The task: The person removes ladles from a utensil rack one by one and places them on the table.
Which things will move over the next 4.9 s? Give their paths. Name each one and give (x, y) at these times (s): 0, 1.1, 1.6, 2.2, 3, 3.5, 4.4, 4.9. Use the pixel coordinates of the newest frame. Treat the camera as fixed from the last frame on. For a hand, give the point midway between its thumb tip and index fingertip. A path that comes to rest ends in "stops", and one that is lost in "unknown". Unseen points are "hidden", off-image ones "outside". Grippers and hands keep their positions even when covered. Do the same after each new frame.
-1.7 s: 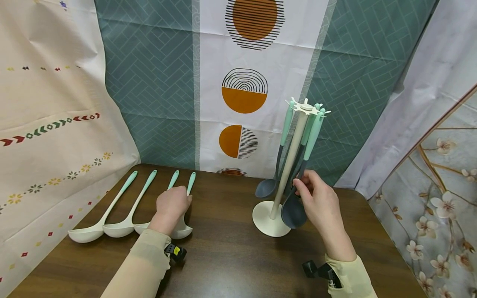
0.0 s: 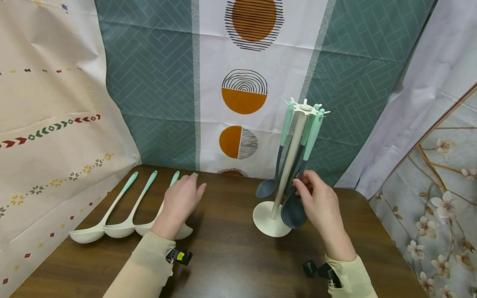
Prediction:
left hand: (197, 181) (209, 179) (219, 178) (231, 176) (255, 170) (269, 163) (277, 159) (279, 164)

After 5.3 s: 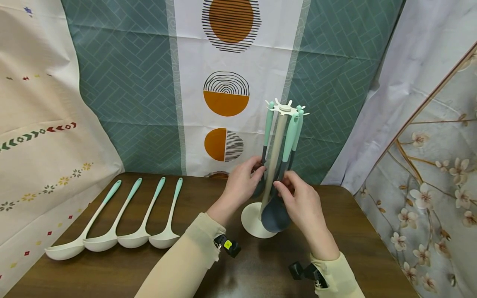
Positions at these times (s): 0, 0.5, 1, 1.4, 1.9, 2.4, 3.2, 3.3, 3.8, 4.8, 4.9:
small dark ladle with mint handle: (264, 154) (262, 154) (259, 153) (257, 150) (253, 150) (247, 154) (240, 167) (239, 169) (239, 176) (228, 183) (226, 184)
left hand: (263, 167) (261, 166) (258, 165) (257, 163) (253, 163) (248, 169) (240, 182) (240, 183) (238, 190) (224, 198) (223, 198)

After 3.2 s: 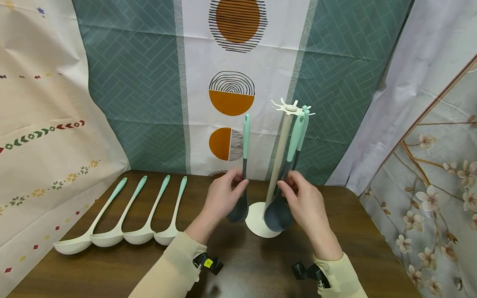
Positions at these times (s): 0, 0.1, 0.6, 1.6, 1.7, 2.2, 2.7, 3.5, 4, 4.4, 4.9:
small dark ladle with mint handle: (244, 166) (244, 168) (244, 175) (232, 182) (230, 183) (224, 184) (220, 188) (213, 192) (207, 195) (204, 197) (201, 200)
left hand: (245, 181) (244, 182) (242, 189) (228, 197) (227, 197) (221, 198) (216, 200) (208, 204) (203, 207) (200, 209) (197, 212)

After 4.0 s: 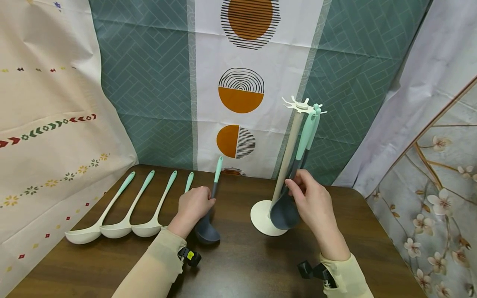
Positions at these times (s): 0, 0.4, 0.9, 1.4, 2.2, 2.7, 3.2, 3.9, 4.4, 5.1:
small dark ladle with mint handle: (214, 191) (211, 194) (207, 196) (204, 199) stops
left hand: (209, 203) (207, 205) (203, 208) (200, 208) (198, 210) (198, 211) (198, 209) (201, 198) (206, 190) (218, 182)
right hand: (288, 184) (288, 184) (289, 184) (290, 183) (291, 184) (291, 184) (289, 183) (288, 182) (293, 175) (305, 167)

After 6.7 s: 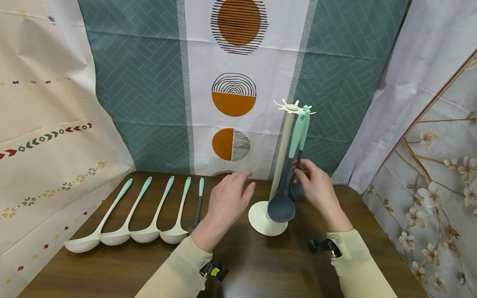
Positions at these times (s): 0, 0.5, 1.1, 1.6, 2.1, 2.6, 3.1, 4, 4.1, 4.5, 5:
large dark ladle with mint handle: (287, 168) (287, 168) (287, 168) (287, 168) (277, 168) (271, 168) (267, 167) (262, 168) stops
dark serving ladle with mint handle: (299, 160) (299, 162) (299, 164) (298, 167) (297, 168) (293, 169) stops
left hand: (251, 180) (257, 181) (262, 182) (269, 183) (271, 184) (266, 184) (261, 182) stops
right hand: (293, 167) (293, 170) (293, 174) (293, 176) (290, 181) (287, 184) stops

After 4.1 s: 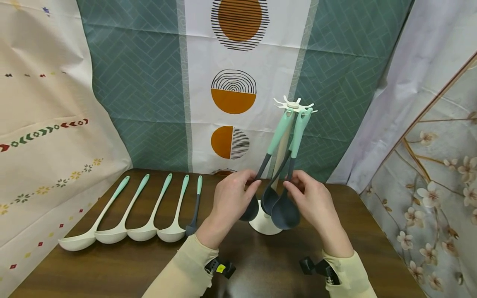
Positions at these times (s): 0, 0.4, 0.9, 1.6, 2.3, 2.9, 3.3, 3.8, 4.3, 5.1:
large dark ladle with mint handle: (263, 166) (263, 165) (263, 164) (258, 163) (249, 164) (244, 168) (242, 173) (237, 183) (234, 189) (228, 197)
left hand: (257, 182) (257, 182) (257, 181) (253, 180) (246, 183) (240, 187) (238, 191) (233, 199) (229, 205) (224, 213)

